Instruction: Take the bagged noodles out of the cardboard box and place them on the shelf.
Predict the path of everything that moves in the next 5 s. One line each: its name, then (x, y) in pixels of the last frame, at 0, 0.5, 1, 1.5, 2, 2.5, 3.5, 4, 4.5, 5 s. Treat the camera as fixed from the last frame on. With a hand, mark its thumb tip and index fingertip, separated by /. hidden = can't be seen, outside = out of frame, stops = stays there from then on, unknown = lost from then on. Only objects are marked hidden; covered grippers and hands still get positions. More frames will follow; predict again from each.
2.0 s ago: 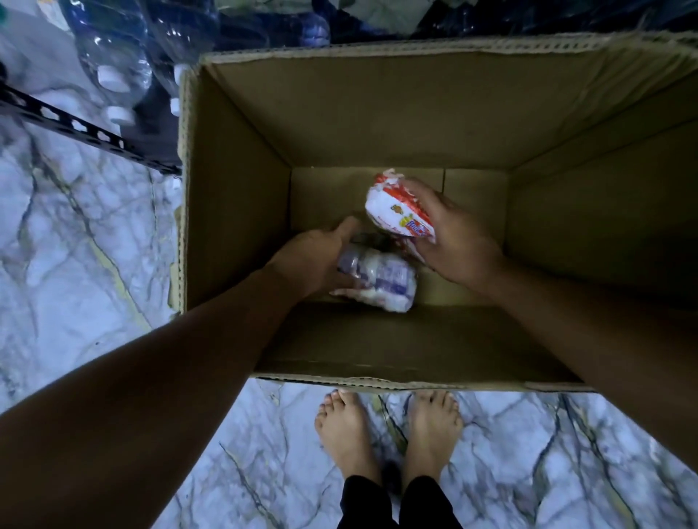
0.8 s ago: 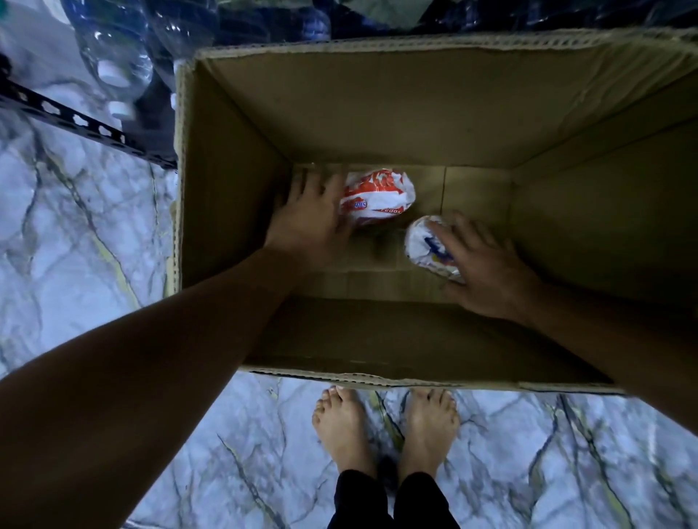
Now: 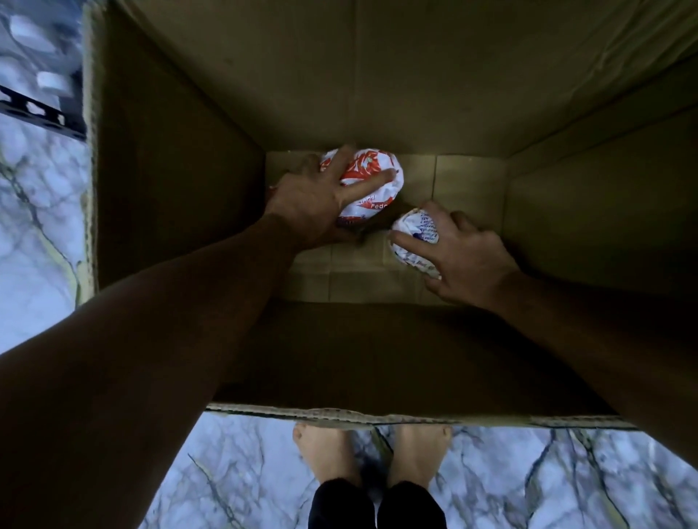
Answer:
blue and white noodle bag: (421, 240) (441, 236) hidden hidden hidden hidden hidden hidden hidden hidden
left hand: (360, 233)/(383, 171) (364, 223)/(364, 144) unknown
right hand: (434, 291)/(401, 237) (439, 280)/(419, 208) unknown

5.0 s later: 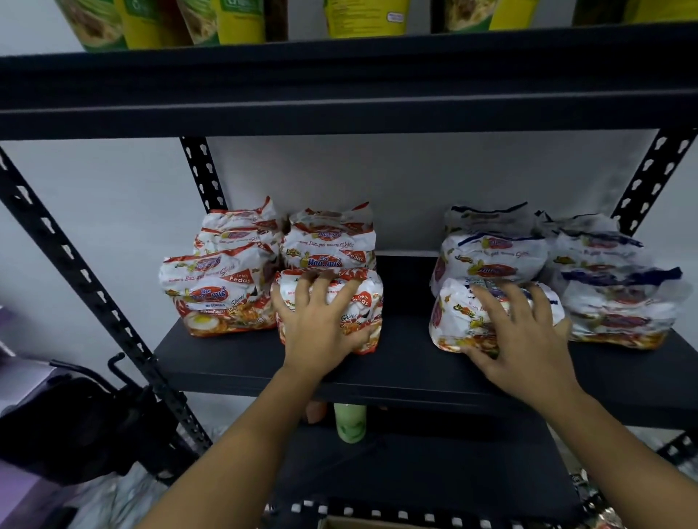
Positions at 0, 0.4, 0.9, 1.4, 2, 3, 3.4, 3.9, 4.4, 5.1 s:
red and white noodle bag: (329, 312) (327, 297) (327, 296) stops
blue and white noodle bag: (491, 317) (492, 304) (490, 300) (493, 303) (504, 307) (495, 297) (498, 297) (505, 301) (506, 301) (496, 307)
left hand: (372, 328)/(351, 285) (365, 315)/(347, 273) (365, 319)/(349, 277) (392, 306)/(383, 262) (539, 288)/(490, 231) (527, 282)/(473, 239) (527, 284)/(478, 235) (522, 314)/(500, 251) (523, 312)/(496, 256) (428, 363)/(402, 334)
right hand: (469, 356)/(483, 293) (470, 340)/(487, 283) (469, 328)/(481, 267) (479, 324)/(494, 261) (607, 335)/(616, 249) (586, 320)/(587, 241) (584, 320)/(588, 243) (592, 333)/(590, 269) (590, 329)/(589, 270) (475, 386)/(451, 340)

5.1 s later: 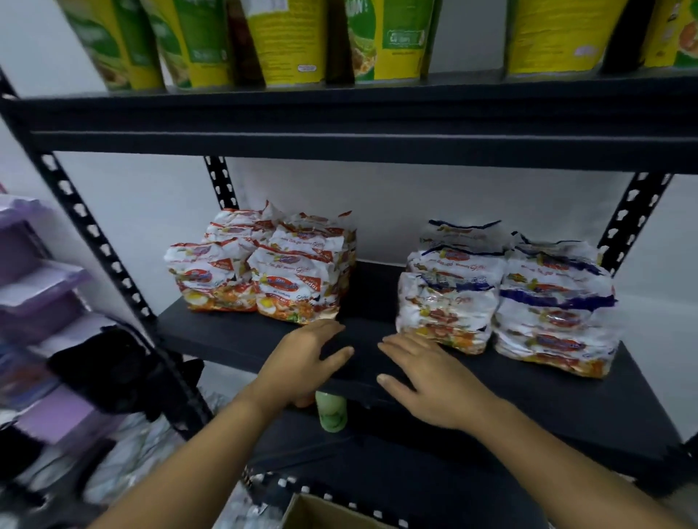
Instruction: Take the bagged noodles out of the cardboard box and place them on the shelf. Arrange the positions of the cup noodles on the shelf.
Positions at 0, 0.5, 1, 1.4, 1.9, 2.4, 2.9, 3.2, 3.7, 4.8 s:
red and white noodle bag: (297, 286) (297, 286) (297, 286) (289, 283) (278, 287) (278, 279) stops
left hand: (352, 350)/(343, 324) (260, 349)/(261, 328) (208, 305)/(202, 288) (220, 296)/(193, 247) (210, 295)/(188, 251) (237, 338)/(243, 319) (223, 331)/(231, 310) (177, 289)/(193, 271) (93, 170)/(118, 144) (90, 68)/(91, 111)
right hand: (380, 372)/(378, 334) (313, 357)/(331, 328) (271, 308)/(319, 278) (280, 309)/(318, 271) (288, 305)/(309, 262) (253, 351)/(276, 323) (249, 342)/(270, 317) (201, 297)/(221, 274) (103, 164)/(125, 138) (126, 69)/(194, 101)

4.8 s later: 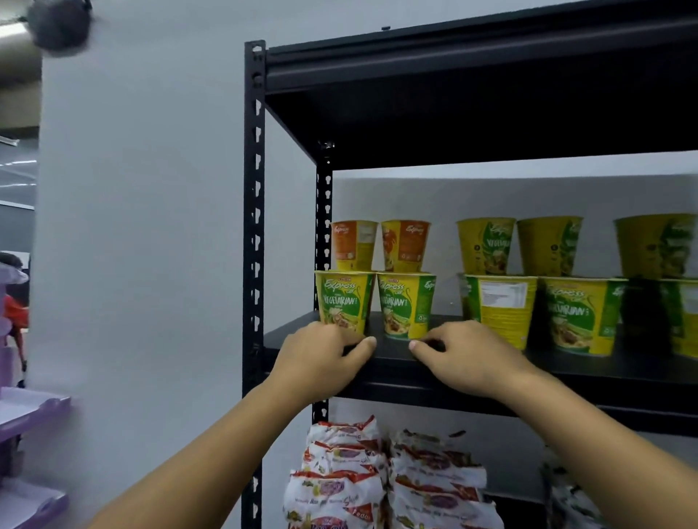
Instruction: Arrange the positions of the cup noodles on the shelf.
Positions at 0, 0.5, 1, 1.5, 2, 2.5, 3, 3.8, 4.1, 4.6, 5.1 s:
left hand: (373, 336)/(354, 365) (345, 314)/(345, 317) (356, 314)/(320, 273) (352, 319)/(335, 287) stops
right hand: (408, 340)/(428, 356) (405, 332)/(428, 308) (379, 312)/(433, 289) (393, 310)/(423, 298) (393, 311)/(424, 294) (394, 318)/(420, 297) (395, 319)/(420, 295) (394, 322)/(418, 295) (396, 322)/(419, 293) (395, 322)/(419, 293) (391, 322)/(413, 297)

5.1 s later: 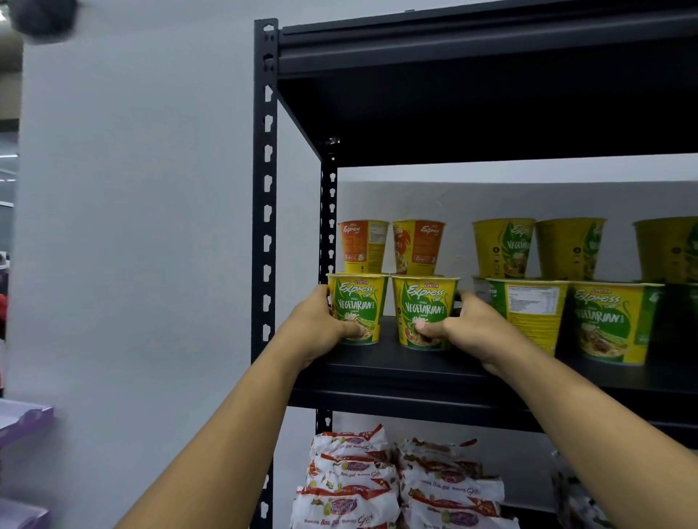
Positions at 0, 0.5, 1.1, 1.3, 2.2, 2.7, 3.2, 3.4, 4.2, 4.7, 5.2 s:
left hand: (367, 330)/(348, 295) (368, 322)/(347, 299) (365, 303)/(343, 300) (387, 324)/(379, 330) (534, 328)/(503, 329) (578, 323)/(498, 300) (585, 320)/(494, 295) (552, 326)/(489, 297) (583, 322)/(505, 290) (576, 328)/(503, 290) (555, 326)/(527, 298)
right hand: (412, 329)/(434, 302) (415, 339)/(433, 313) (410, 337)/(436, 315) (424, 345)/(444, 331) (645, 365)/(649, 379) (659, 362)/(662, 352) (659, 362)/(650, 367) (659, 361)/(650, 365) (663, 361)/(653, 364) stops

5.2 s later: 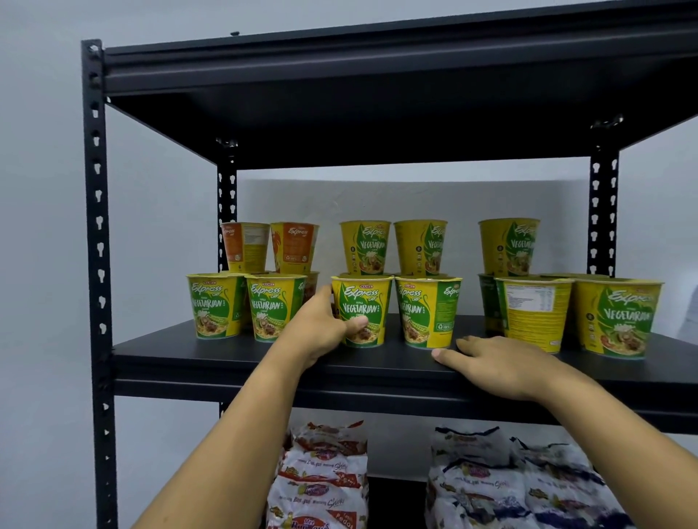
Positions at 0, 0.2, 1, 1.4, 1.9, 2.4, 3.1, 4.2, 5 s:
left hand: (368, 318)/(352, 293) (372, 321)/(354, 293) (372, 326)/(354, 292) (374, 328)/(354, 296) (372, 327)/(353, 294) (373, 328)/(349, 293) (367, 328)/(351, 294) (361, 327)/(353, 293) (377, 322)/(363, 331)
right hand: (431, 347)/(452, 347) (430, 347)/(451, 342) (413, 329)/(444, 311) (414, 330)/(445, 308) (420, 338)/(446, 307) (416, 334)/(441, 311) (416, 337)/(437, 314) (417, 336)/(436, 312) (428, 336)/(457, 324)

